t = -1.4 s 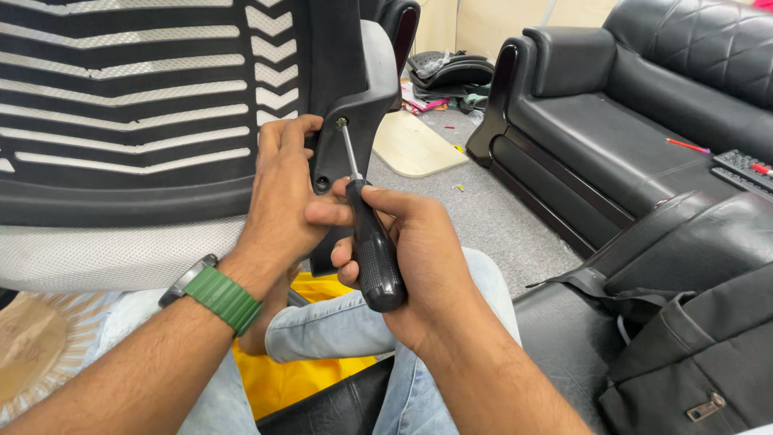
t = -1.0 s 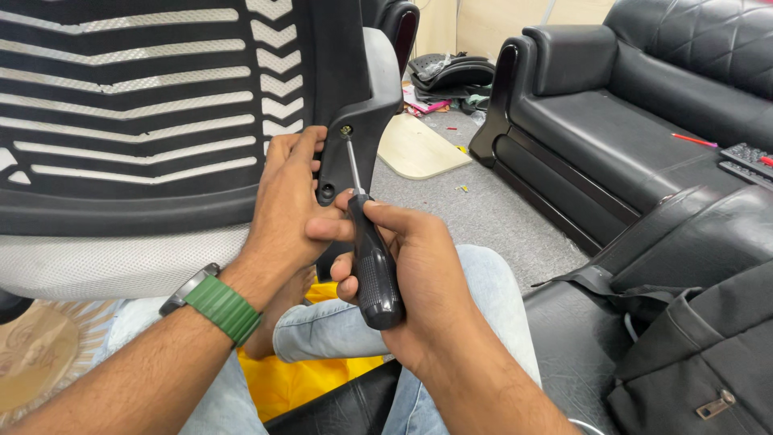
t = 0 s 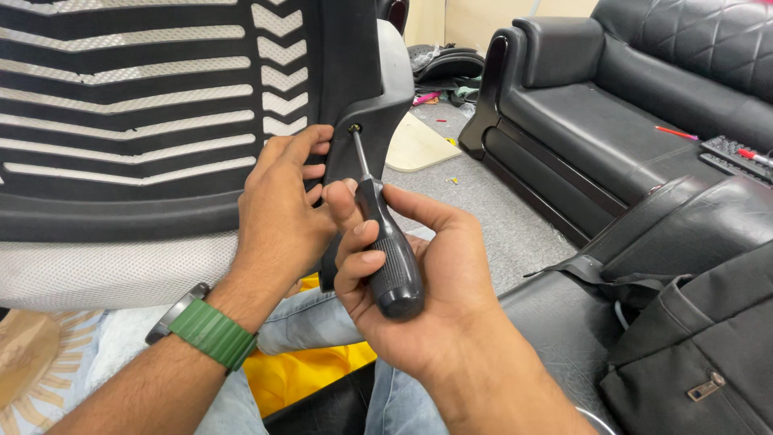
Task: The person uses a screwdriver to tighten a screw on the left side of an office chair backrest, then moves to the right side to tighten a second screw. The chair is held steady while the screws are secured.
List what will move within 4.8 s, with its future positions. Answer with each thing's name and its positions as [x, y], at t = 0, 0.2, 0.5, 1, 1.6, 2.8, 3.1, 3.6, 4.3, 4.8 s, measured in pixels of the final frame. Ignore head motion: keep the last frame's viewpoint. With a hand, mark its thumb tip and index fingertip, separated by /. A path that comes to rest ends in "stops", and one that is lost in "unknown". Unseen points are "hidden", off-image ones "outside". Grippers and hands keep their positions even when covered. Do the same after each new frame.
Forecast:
black-handled screwdriver: [384, 239] [384, 238] [375, 233] [387, 228] [377, 235] [375, 245] [370, 229] [368, 252] [362, 243] [365, 240]
left hand: [351, 190]/[332, 133] [353, 189]/[329, 134] [354, 182]/[328, 135] [342, 199]/[333, 136] [331, 164]/[326, 130] [363, 161]/[380, 187] [364, 147]/[383, 169] [369, 162]/[389, 185] [367, 157]/[383, 177] [361, 158]/[387, 179]
right hand: [390, 196]/[346, 188] [385, 199]/[345, 184] [378, 189]/[340, 179] [382, 181]/[338, 183] [377, 182]/[337, 200] [385, 196]/[350, 219] [387, 199]/[383, 189] [378, 205]/[338, 227] [369, 186]/[337, 218] [369, 192]/[337, 217]

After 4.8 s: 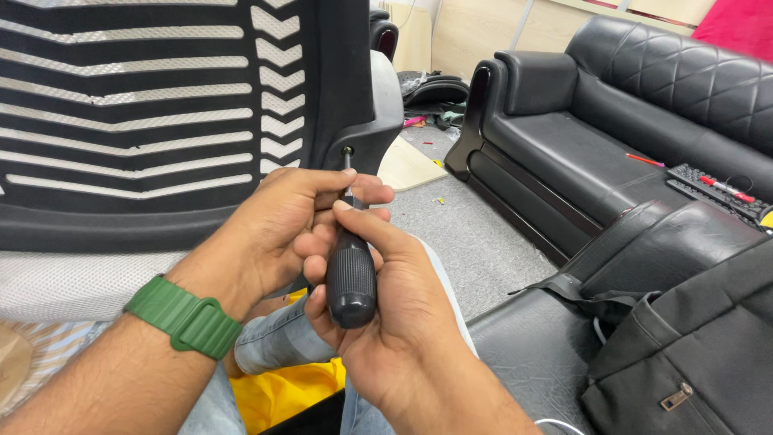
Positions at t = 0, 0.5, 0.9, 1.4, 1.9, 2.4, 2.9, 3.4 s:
black-handled screwdriver: [350, 251] [345, 249] [352, 238] [351, 237] [361, 239] [363, 236] [339, 238] [353, 247]
small brass screw: [347, 150] [348, 149] [342, 149] [345, 150] [342, 151] [335, 152] stops
left hand: [348, 174]/[372, 194] [348, 170]/[369, 190] [348, 165]/[363, 185] [270, 173]/[283, 190] [231, 195]/[202, 243] [209, 188]/[213, 213] [214, 197]/[197, 236] [225, 203]/[206, 240]
right hand: [355, 206]/[325, 229] [356, 215]/[325, 229] [371, 209]/[318, 213] [359, 194]/[313, 205] [364, 200]/[315, 207] [373, 217]/[317, 205] [351, 203]/[310, 218] [363, 223]/[309, 213]

